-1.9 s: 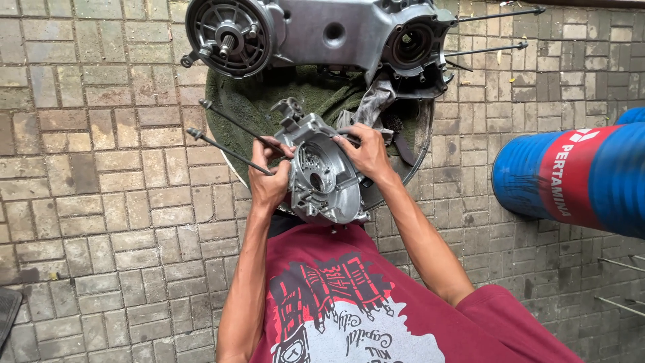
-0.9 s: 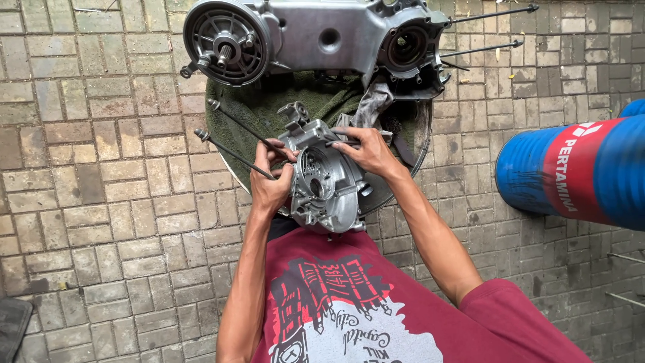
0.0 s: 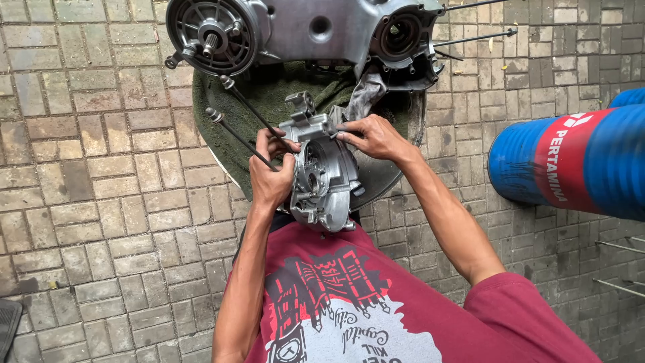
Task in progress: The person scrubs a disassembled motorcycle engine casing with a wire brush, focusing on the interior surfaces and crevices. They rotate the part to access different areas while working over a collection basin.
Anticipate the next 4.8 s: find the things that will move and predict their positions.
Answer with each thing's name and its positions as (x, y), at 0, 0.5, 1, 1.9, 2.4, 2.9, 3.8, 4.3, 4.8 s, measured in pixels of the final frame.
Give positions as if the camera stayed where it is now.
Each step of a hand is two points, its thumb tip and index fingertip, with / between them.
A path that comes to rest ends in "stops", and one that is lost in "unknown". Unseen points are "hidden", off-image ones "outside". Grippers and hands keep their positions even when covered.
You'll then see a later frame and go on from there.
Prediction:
silver engine casing half with two long studs: (321, 173) (327, 175) (329, 174) (321, 166) (323, 163) (322, 161) (298, 177) (299, 177) (304, 174)
small gray scrubbing tool: (346, 131) (354, 135) (359, 137) (349, 137) (347, 131) (343, 126) (338, 149) (341, 149) (338, 136)
left hand: (289, 155)/(285, 134) (301, 152)/(300, 130) (298, 156)/(297, 134) (289, 148)/(279, 131) (297, 148)/(282, 131) (291, 146)/(276, 128) (252, 155)/(253, 144) (255, 153)/(257, 142) (262, 149)/(262, 142)
right hand: (339, 135)/(330, 131) (345, 144)/(337, 130) (350, 146)/(344, 131) (340, 137)/(339, 138) (338, 134)/(337, 128) (336, 131)/(332, 117) (333, 158)/(323, 144) (336, 158)/(331, 147) (332, 146)/(320, 128)

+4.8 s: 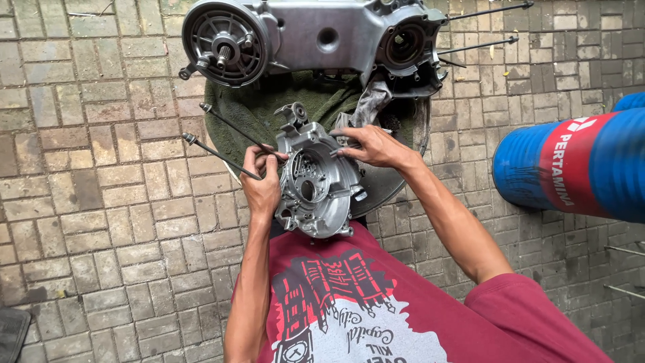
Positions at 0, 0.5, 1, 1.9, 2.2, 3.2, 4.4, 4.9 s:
small gray scrubbing tool: (347, 142) (345, 141) (342, 142) (334, 132) (349, 147) (336, 142) (350, 153) (364, 161)
left hand: (273, 155)/(273, 149) (274, 156)/(276, 147) (273, 155)/(275, 146) (271, 159)/(273, 148) (268, 160)/(270, 149) (276, 164)/(277, 151) (284, 162)/(285, 147) (285, 163)/(287, 148)
right hand: (341, 151)/(329, 134) (335, 148)/(336, 145) (337, 157)/(346, 145) (328, 140)/(331, 144) (343, 157)/(340, 152) (324, 141)/(334, 144) (345, 155)/(356, 164) (356, 161)/(368, 171)

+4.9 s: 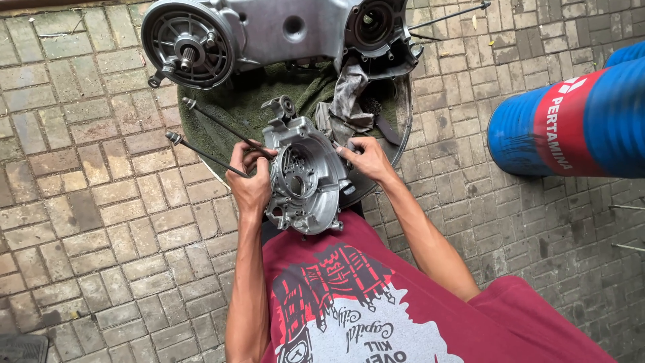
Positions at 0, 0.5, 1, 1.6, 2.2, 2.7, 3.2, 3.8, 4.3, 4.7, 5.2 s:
silver engine casing half with two long studs: (304, 173) (301, 175) (310, 173) (321, 170) (327, 170) (329, 175) (318, 178) (311, 178) (310, 179) (311, 176) (315, 172)
small gray scrubbing tool: (347, 147) (327, 138) (343, 153) (367, 153) (365, 178) (362, 180) (358, 183) (344, 166) (349, 159) (338, 162) (346, 162)
left hand: (263, 159)/(263, 144) (259, 160)/(259, 146) (273, 155)/(270, 142) (298, 165)/(274, 133) (295, 161)/(281, 134) (295, 171)/(283, 144) (281, 175)/(268, 150) (274, 176)/(260, 153) (274, 177)/(261, 150) (279, 174)/(264, 147) (284, 172)/(268, 144)
right hand: (339, 149)/(352, 158) (324, 141)/(325, 141) (338, 155)/(351, 158) (366, 161)/(356, 150) (358, 179)/(351, 173) (356, 183)/(355, 178) (352, 189)/(355, 187) (341, 167)/(338, 165) (341, 161)/(340, 159) (331, 160)/(334, 159) (340, 166)/(345, 166)

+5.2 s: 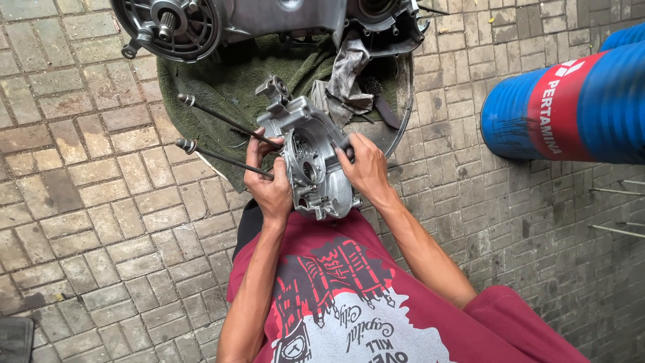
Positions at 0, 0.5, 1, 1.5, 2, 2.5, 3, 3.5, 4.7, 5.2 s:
silver engine casing half with two long studs: (313, 159) (315, 159) (319, 156) (319, 147) (309, 141) (319, 135) stops
small gray scrubbing tool: (345, 147) (342, 140) (344, 138) (339, 127) (340, 130) (345, 114) stops
left hand: (280, 158)/(263, 128) (278, 159)/(262, 127) (289, 160)/(274, 128) (289, 150)/(269, 115) (276, 133)/(263, 109) (297, 132)/(286, 125) (300, 131)/(289, 120) (299, 129)/(287, 118) (303, 125)/(292, 117) (304, 125)/(294, 115)
right hand: (338, 152)/(344, 152) (335, 145)/(343, 148) (339, 143)/(346, 144) (334, 130)/(337, 132) (334, 134)/(341, 134) (333, 133)/(330, 97) (334, 132)/(331, 102) (332, 123)/(329, 105) stops

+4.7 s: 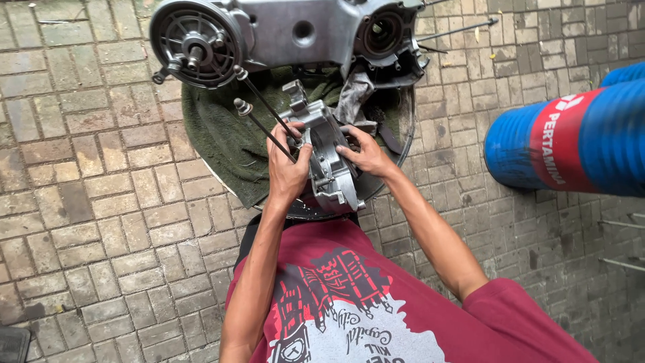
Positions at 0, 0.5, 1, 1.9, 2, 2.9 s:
small gray scrubbing tool: (349, 140) (350, 142) (351, 143) (357, 154) (356, 150) (361, 148)
right hand: (337, 145)/(334, 129) (337, 148)/(336, 133) (340, 154)/(336, 135) (347, 164)/(349, 137) (345, 156)/(349, 134) (348, 162)/(354, 132)

